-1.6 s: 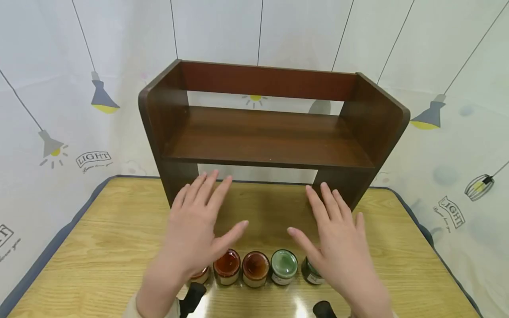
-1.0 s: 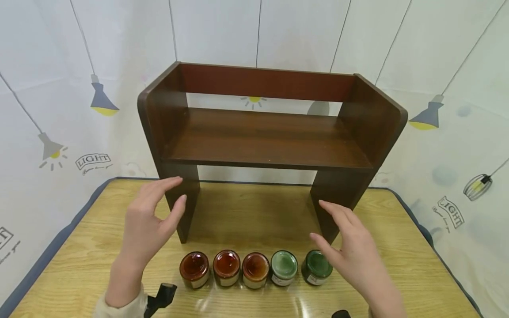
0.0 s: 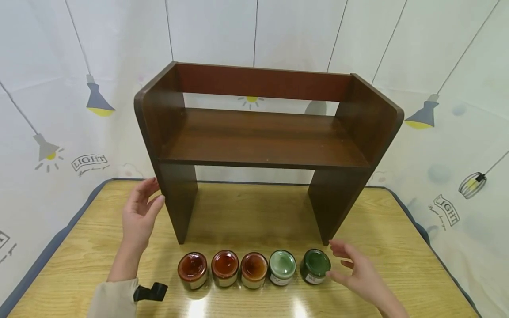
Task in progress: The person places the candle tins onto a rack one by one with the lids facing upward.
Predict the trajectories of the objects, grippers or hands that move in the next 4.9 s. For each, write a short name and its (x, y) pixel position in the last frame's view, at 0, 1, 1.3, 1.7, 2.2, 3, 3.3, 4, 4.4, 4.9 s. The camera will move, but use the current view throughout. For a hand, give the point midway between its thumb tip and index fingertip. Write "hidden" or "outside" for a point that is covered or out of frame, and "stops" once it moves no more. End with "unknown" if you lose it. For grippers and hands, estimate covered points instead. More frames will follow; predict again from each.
dark green candle jar: (315, 266) (315, 266) (315, 265) (314, 265) (316, 265) (322, 254) (324, 250) (325, 234) (321, 218) (315, 194)
right hand: (324, 252) (314, 262) (312, 261) (311, 262) (312, 261) (317, 250) (319, 246) (320, 231) (318, 216) (312, 193)

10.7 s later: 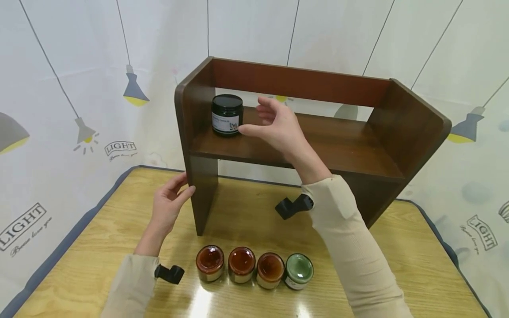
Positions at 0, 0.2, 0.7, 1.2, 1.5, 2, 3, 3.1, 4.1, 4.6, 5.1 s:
right hand: (250, 115) (256, 120) (272, 135) (289, 160) (298, 175) (306, 203) (315, 254) (316, 255) (302, 268) (298, 267) (297, 269)

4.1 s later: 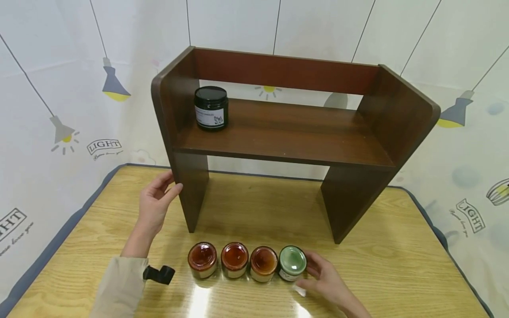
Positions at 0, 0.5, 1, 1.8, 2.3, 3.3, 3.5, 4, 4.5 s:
green candle jar with pale green base: (292, 263) (292, 263) (292, 265) (304, 254) (314, 245) (325, 215) (325, 211) (322, 198) (317, 174)
right hand: (295, 261) (291, 259) (290, 262) (301, 251) (309, 242) (320, 214) (319, 210) (317, 198) (313, 175)

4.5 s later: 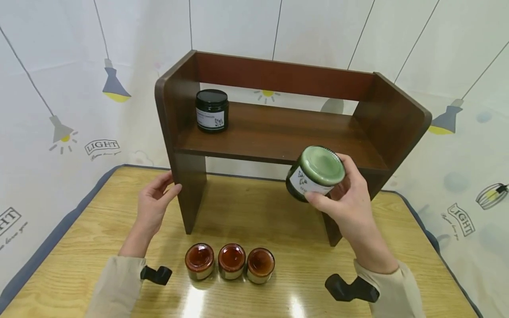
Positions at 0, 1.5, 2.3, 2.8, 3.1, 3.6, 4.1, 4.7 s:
green candle jar with pale green base: (316, 174) (269, 119) (266, 101) (263, 103) (258, 107) (252, 112) stops
right hand: (311, 177) (267, 122) (267, 104) (265, 99) (260, 101) (251, 105) (249, 106) (261, 108)

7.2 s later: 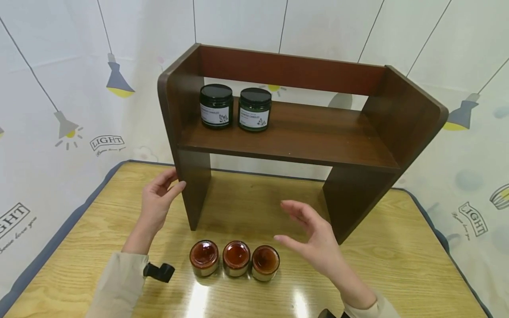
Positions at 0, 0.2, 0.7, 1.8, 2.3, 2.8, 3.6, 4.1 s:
amber candle jar: (265, 262) (265, 262) (265, 262) (265, 263) (266, 263) (265, 263) (273, 254) (283, 244)
right hand: (279, 219) (277, 226) (270, 237) (264, 256) (263, 257) (263, 258) (269, 251) (280, 240)

